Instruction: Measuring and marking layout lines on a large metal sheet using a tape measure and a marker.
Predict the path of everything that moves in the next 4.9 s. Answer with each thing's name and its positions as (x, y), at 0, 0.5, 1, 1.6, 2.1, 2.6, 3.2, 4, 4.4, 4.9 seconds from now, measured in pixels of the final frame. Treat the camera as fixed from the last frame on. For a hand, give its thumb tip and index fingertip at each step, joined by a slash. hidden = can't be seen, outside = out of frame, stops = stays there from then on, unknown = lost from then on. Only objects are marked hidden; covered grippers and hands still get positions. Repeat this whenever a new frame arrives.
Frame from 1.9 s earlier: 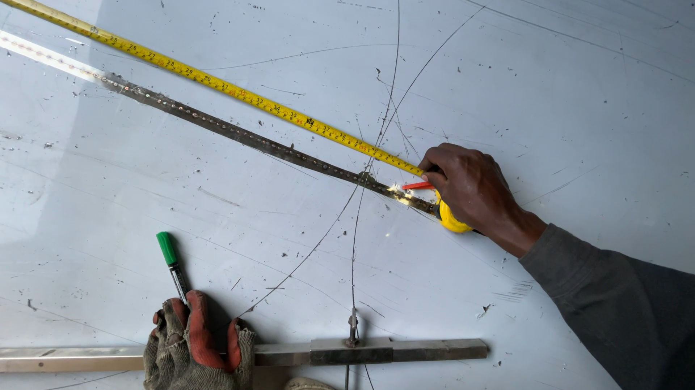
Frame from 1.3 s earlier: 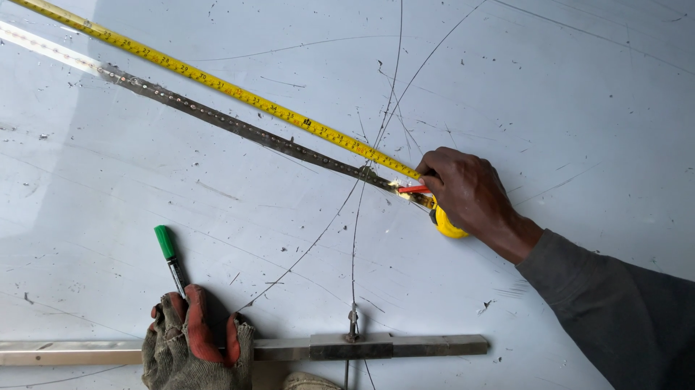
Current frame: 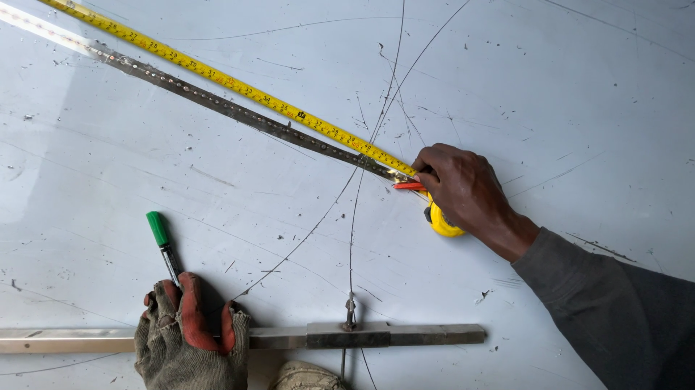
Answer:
left hand: (232, 311)/(183, 272) (228, 314)/(181, 274) (230, 314)/(183, 276) (228, 313)/(183, 279) (221, 306)/(169, 276) (227, 303)/(168, 278) (223, 303)/(172, 273) (220, 302)/(174, 272) stops
right hand: (424, 171)/(423, 178) (425, 170)/(425, 177) (434, 170)/(430, 175) (426, 169)/(424, 172) (425, 171)/(425, 172) (424, 168)/(424, 167) stops

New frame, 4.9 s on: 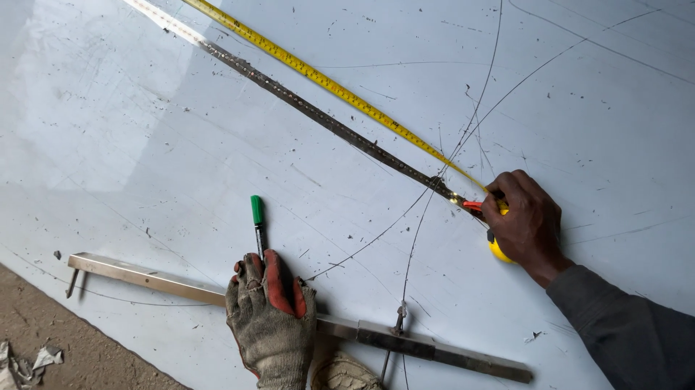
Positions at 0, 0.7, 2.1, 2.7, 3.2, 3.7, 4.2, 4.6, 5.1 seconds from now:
yellow tape measure: (503, 241) (503, 242) (502, 242) (502, 241) (507, 247) (346, 376) (303, 352) (381, 309) (394, 300)
left hand: (294, 283)/(266, 250) (294, 284)/(268, 251) (295, 285)/(267, 252) (293, 284)/(267, 252) (295, 283)/(266, 254) (303, 279)/(324, 265) (255, 266)/(278, 258) (349, 243)/(354, 243) (375, 247)/(351, 264)
right hand: (495, 199)/(496, 199) (495, 199)/(497, 200) (494, 199)/(496, 200) (493, 199)/(495, 199) (483, 199)/(487, 204) (324, 335)/(318, 318) (404, 298)/(393, 298) (531, 321)/(513, 321) (400, 289)/(394, 258)

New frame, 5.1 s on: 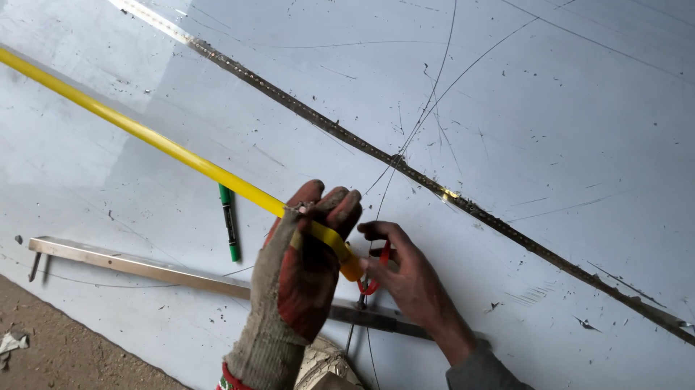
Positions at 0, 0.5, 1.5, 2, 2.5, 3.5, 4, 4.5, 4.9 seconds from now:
yellow tape measure: (350, 265) (364, 262) (230, 286) (321, 290) (351, 253) (299, 262) (276, 246) stops
left hand: (320, 207)/(299, 225) (265, 203)/(275, 187) (114, 210)/(118, 192) (115, 171)/(133, 149) (246, 232)/(264, 217) (285, 234)/(289, 216) (261, 230)/(263, 214) stops
right hand: (361, 259)/(359, 231) (373, 243)/(354, 240) (242, 268)/(229, 270) (333, 266)/(318, 282) (367, 227)/(363, 237) (310, 246)/(304, 244) (312, 237)/(311, 231) (335, 238)/(325, 234) (332, 241)/(325, 237)

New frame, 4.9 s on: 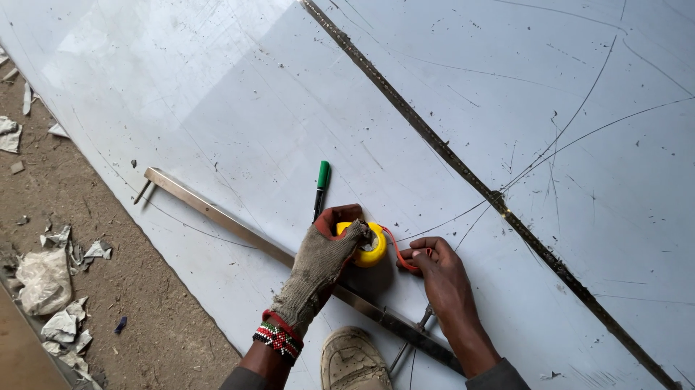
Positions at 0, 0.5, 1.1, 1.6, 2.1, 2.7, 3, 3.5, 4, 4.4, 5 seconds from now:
yellow tape measure: (364, 244) (370, 243) (426, 244) (429, 250) (428, 251) (427, 249) (426, 249) (425, 249) (426, 250) (428, 251) (441, 229)
green-capped marker: (320, 198) (320, 198) (320, 198) (302, 183) (301, 185) (251, 174) (206, 164) (163, 174) (179, 204) (185, 193) (7, 151)
metal beam compass bar: (308, 271) (308, 271) (308, 271) (308, 271) (308, 271) (308, 271) (308, 271) (308, 271) (303, 270) (304, 268) (264, 244)
left hand: (362, 225)/(361, 211) (359, 219)/(363, 212) (336, 206)/(328, 177) (330, 198)/(300, 163) (319, 199)/(300, 172) (281, 183)/(268, 165) (230, 175)/(224, 164) (184, 183)/(173, 172) (211, 201)/(195, 209) (211, 198)/(193, 197) (149, 178)/(148, 182)
right hand: (418, 256)/(410, 249) (419, 240)/(406, 246) (408, 255)/(420, 222) (408, 257)/(430, 225) (407, 259)/(429, 228) (407, 257)/(428, 225) (406, 257)/(427, 225) (405, 258)/(426, 226) (405, 259)/(426, 227) (408, 258)/(427, 226) (425, 244)/(439, 221)

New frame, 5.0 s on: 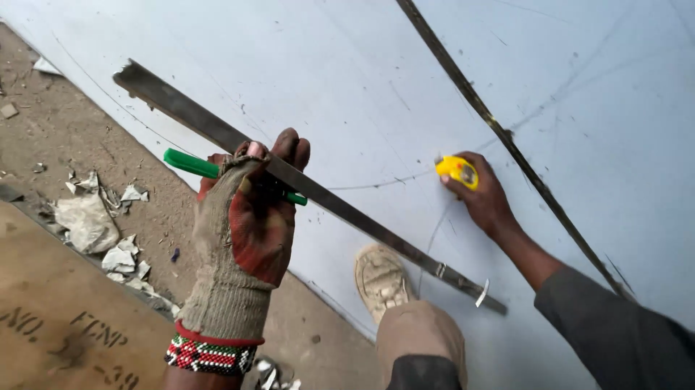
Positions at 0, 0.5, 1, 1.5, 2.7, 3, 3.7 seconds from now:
yellow tape measure: (458, 172) (586, 261) outside hidden hidden hidden hidden
green-capped marker: (233, 178) hidden outside hidden hidden hidden hidden
metal beam compass bar: (320, 197) (527, 215) (632, 212) hidden hidden hidden hidden
left hand: (254, 159)/(251, 161) outside/(579, 208) outside unknown
right hand: (444, 186)/(455, 164) (665, 215)/(531, 223) outside unknown

